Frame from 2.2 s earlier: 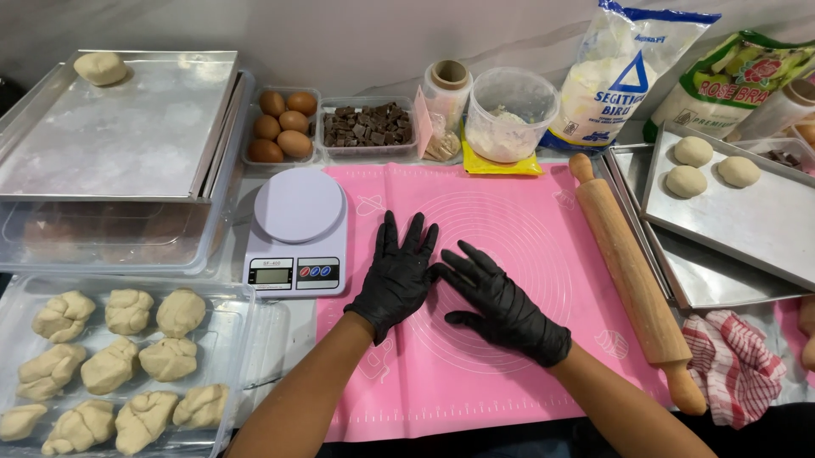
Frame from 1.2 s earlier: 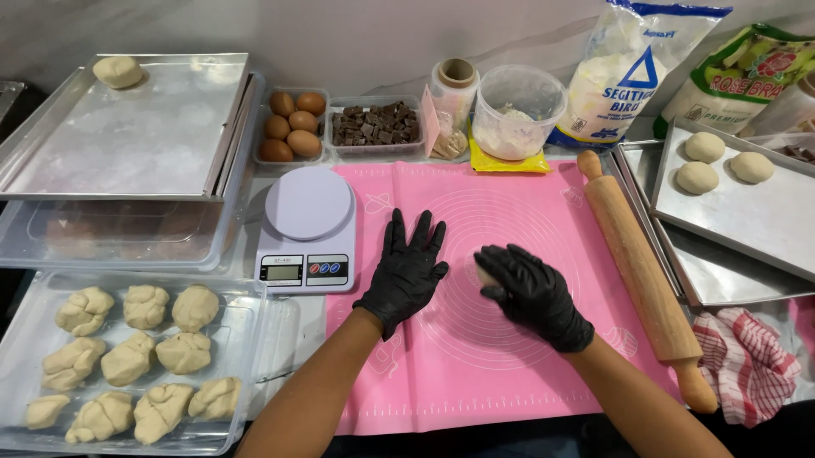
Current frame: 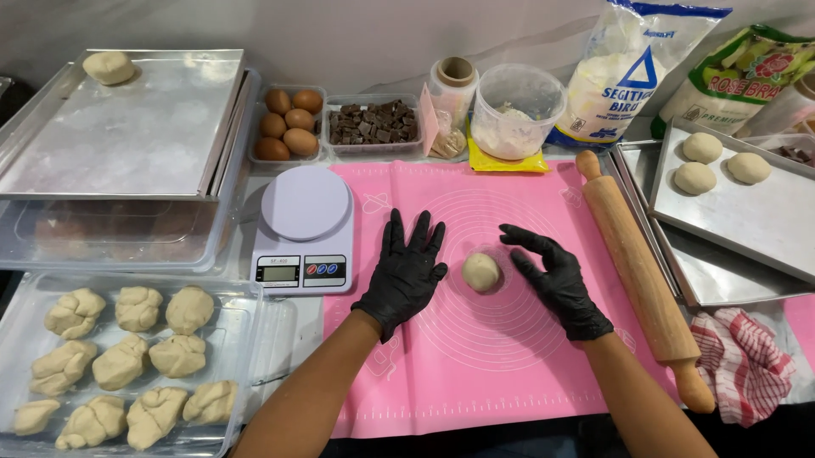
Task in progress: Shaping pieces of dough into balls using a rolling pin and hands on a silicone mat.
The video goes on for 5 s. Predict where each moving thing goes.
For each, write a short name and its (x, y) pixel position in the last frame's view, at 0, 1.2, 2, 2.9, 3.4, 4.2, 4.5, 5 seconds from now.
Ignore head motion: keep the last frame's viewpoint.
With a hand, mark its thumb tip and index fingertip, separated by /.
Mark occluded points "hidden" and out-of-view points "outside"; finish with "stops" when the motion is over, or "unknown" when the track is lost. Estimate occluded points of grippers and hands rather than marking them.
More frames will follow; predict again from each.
round dough ball: (480, 271) (490, 266) (484, 267) (485, 274) (485, 293) (486, 294) (488, 285) (484, 287)
left hand: (443, 266)/(444, 226) (443, 266)/(444, 227) (444, 267)/(444, 227) (490, 272)/(492, 245) (498, 294)/(499, 269) (496, 305)/(495, 285) (496, 307)/(491, 280) (510, 288)/(501, 267)
right hand: (505, 260)/(502, 227) (478, 275)/(468, 246) (470, 289)/(462, 241) (466, 290)/(486, 235) (455, 311)/(466, 248) (453, 324)/(468, 240) (458, 307)/(474, 246) (445, 314)/(462, 245)

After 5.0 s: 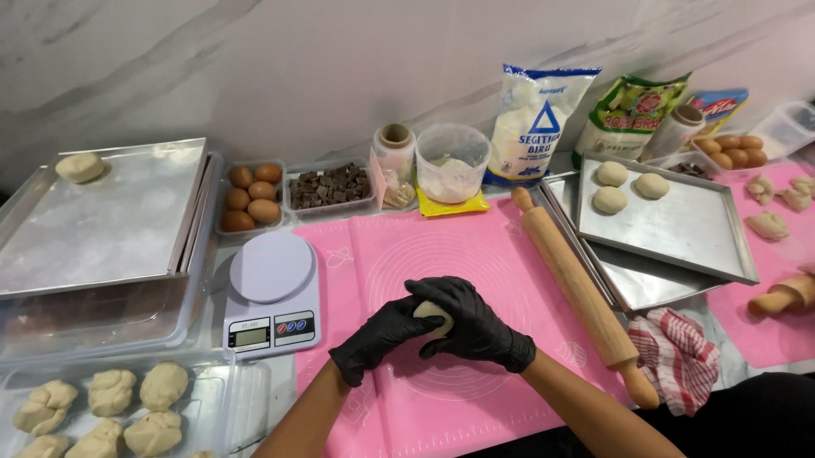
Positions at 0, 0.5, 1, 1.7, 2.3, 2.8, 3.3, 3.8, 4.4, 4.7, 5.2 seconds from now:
round dough ball: (433, 318) (424, 277) (429, 285) (428, 285) (426, 286) (428, 288) (434, 288) (428, 289) stops
left hand: (453, 316)/(448, 299) (441, 272)/(438, 268) (451, 294)/(436, 270) (443, 294)/(436, 281) (435, 278)/(435, 283) (437, 282)/(434, 279) (435, 264)/(441, 274) (449, 290)/(435, 269) (438, 284)/(433, 275) (438, 284)/(434, 277) (427, 276)/(432, 268)
right hand: (403, 348)/(410, 284) (395, 291)/(411, 238) (407, 280)/(407, 255) (393, 311)/(408, 244) (400, 278)/(411, 252) (404, 315)/(407, 258) (407, 274)/(414, 257) (403, 287)/(408, 256) (392, 301)/(400, 256) (397, 313)/(405, 253) (410, 271)/(405, 248)

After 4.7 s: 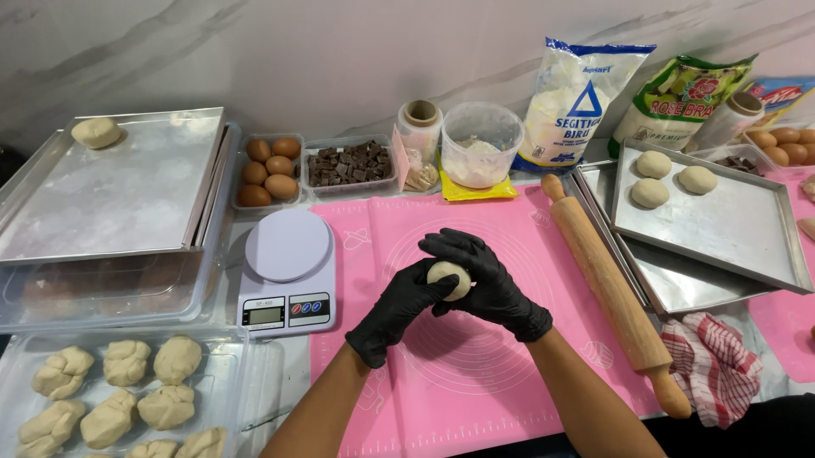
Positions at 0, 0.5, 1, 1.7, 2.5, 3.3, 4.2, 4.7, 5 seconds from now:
left hand: (463, 276)/(457, 267) (451, 267)/(455, 257) (458, 270)/(456, 266) (472, 271)/(463, 265) (463, 270)/(458, 267) (470, 286)/(457, 263) (456, 256)/(453, 254) (458, 255)/(454, 253) (405, 254)/(412, 234)
right hand: (417, 304)/(428, 241) (434, 261)/(429, 236) (422, 288)/(435, 243) (421, 288)/(433, 247) (422, 268)/(431, 235) (427, 276)/(429, 244) (416, 300)/(427, 241) (435, 305)/(430, 251) (457, 306)/(444, 253)

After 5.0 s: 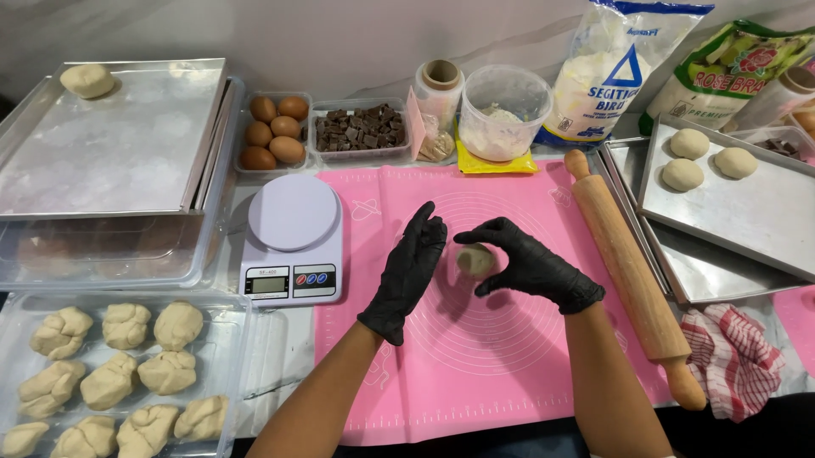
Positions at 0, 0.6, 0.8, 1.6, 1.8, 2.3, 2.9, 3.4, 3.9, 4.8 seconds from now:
round dough ball: (475, 261) (478, 267) (477, 263) (472, 260) (466, 257) (467, 250) (510, 208) (517, 199) (541, 194) (543, 193)
round dough ball: (87, 80) (87, 80) (87, 80) (87, 80) (87, 80) (87, 80) (87, 80) (34, 86) (141, 56) (442, 252)
metal baking tray: (107, 136) (107, 136) (107, 136) (107, 136) (107, 136) (107, 136) (105, 138) (64, 141) (187, 165) (473, 312)
left hand: (418, 230)/(426, 209) (433, 238)/(436, 216) (446, 242)/(439, 216) (482, 265)/(475, 255) (481, 249)/(471, 241) (459, 251)/(458, 233) (171, 194)/(151, 188) (176, 184)/(150, 176) (290, 310)/(279, 313) (557, 403)/(547, 361)
right hand: (471, 288)/(461, 231) (465, 292)/(451, 252) (464, 293)/(451, 249) (442, 292)/(442, 221) (440, 300)/(441, 228) (444, 271)/(452, 222) (524, 196)/(510, 184) (530, 190)/(517, 187) (556, 187)/(542, 177) (546, 196)/(542, 174)

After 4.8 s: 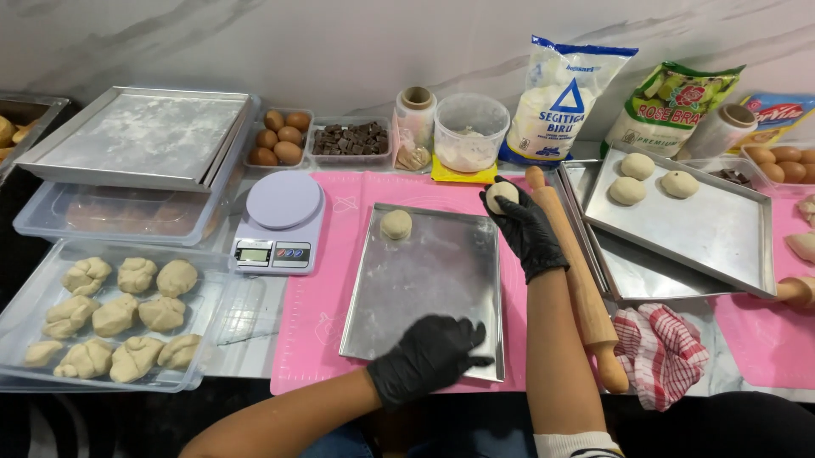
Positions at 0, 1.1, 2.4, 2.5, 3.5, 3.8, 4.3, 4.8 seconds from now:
round dough ball: (502, 197) (427, 214) (417, 209) stops
metal baking tray: (427, 286) (413, 273) stops
left hand: (487, 362)/(482, 327) (389, 214)/(387, 207) (387, 213)/(389, 197) (387, 216)/(392, 195) (393, 216)/(399, 201) (391, 213)/(401, 203) (391, 217)/(400, 202) (399, 223)/(398, 202)
right hand: (500, 197)/(500, 181) (422, 242)/(432, 202) (431, 248)/(422, 203) (435, 242)/(426, 200) (399, 257)/(397, 239) (378, 256)/(377, 238) (379, 263)/(377, 231) (382, 259)/(379, 246)

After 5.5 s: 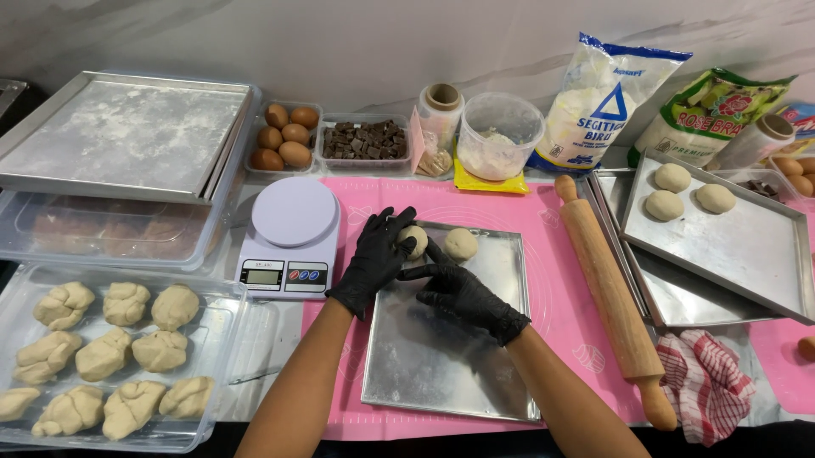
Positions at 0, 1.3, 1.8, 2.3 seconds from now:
round dough ball: (460, 244) (460, 244) (466, 239) (429, 193)
round dough ball: (413, 242) (404, 252) (413, 238) (367, 160)
metal baking tray: (448, 317) (448, 328) (474, 311) (405, 269)
left hand: (414, 241)/(415, 213) (409, 241)/(391, 215) (389, 247)/(380, 247) (315, 225)/(310, 190)
right hand: (405, 303)/(395, 277) (506, 242)/(519, 244) (525, 229)/(537, 232) (524, 211)/(512, 222)

